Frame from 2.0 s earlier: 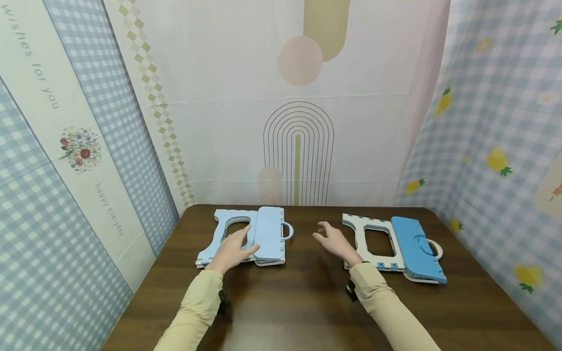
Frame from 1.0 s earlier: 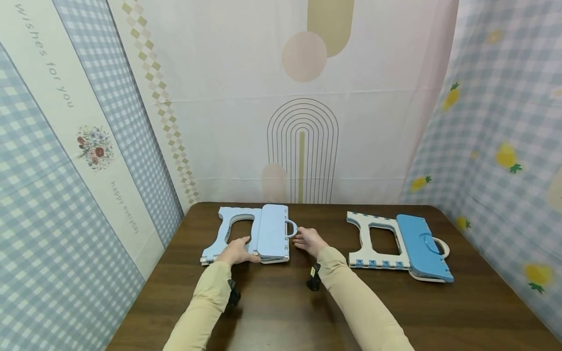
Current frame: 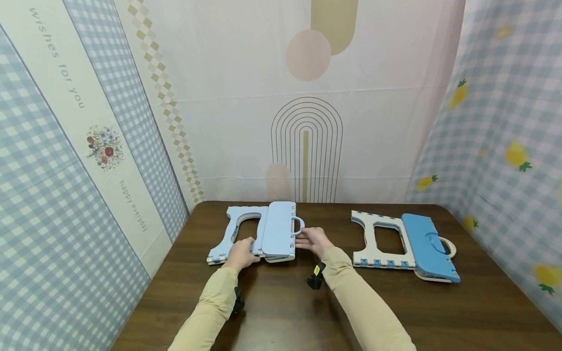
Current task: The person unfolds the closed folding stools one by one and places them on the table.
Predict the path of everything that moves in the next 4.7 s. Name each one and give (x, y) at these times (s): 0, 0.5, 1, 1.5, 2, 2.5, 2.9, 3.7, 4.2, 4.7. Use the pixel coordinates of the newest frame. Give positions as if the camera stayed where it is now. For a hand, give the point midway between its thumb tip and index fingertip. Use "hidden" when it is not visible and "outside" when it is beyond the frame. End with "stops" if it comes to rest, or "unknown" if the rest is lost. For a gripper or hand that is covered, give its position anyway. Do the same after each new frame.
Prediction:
light blue and white folding stool: (261, 232) (264, 224) (273, 215) (284, 216) (279, 218) (260, 216) (258, 218) (268, 218) stops
left hand: (260, 249) (266, 243) (276, 235) (289, 233) (288, 237) (270, 233) (267, 236) (276, 241) (276, 244) (276, 247)
right hand: (301, 231) (304, 209) (305, 190) (301, 181) (282, 179) (261, 183) (266, 185) (275, 239) stops

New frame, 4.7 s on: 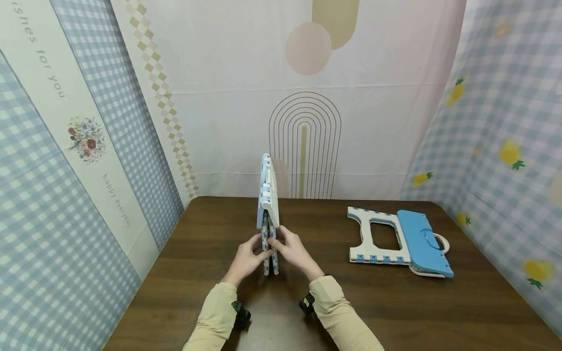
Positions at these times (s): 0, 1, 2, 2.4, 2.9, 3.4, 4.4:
light blue and white folding stool: (268, 213) (268, 213) (264, 214) (263, 214) (264, 214) (264, 215) (257, 218)
left hand: (274, 242) (267, 242) (256, 242) (255, 242) (256, 242) (240, 191) unknown
right hand: (270, 235) (278, 236) (279, 233) (279, 232) (279, 232) (288, 187) (263, 183)

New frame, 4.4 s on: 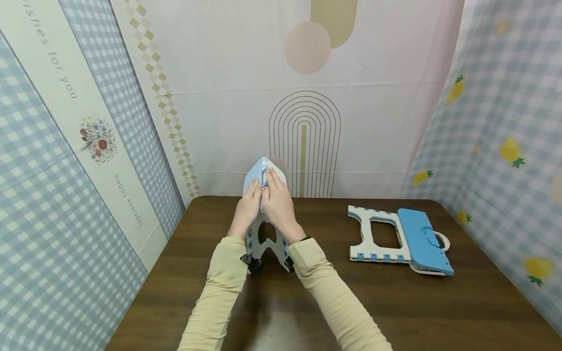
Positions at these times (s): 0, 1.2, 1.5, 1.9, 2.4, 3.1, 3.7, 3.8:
right hand: (269, 178) (275, 185) (276, 186) (276, 188) (277, 189) stops

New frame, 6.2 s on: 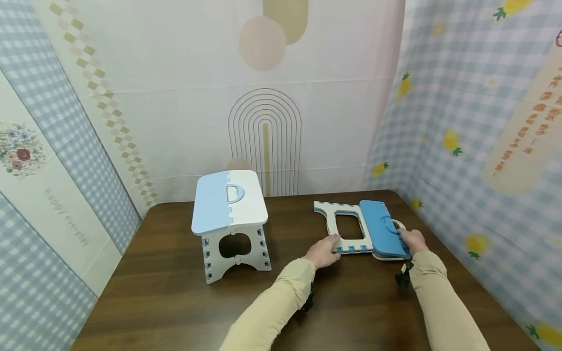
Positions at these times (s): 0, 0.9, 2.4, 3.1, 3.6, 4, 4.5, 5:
bright blue and white folding stool: (364, 229) (364, 233) (358, 204) (345, 199) (335, 201) stops
left hand: (342, 244) (340, 245) (342, 233) (337, 234) stops

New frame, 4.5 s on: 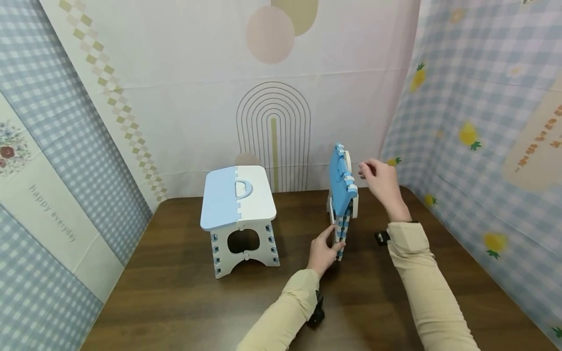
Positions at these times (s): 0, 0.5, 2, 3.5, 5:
bright blue and white folding stool: (342, 199) (342, 200) (352, 203) (356, 205) (357, 207)
left hand: (343, 232) (343, 232) (340, 233) (335, 177) unknown
right hand: (361, 164) (352, 218) (370, 227) (397, 180) (365, 189)

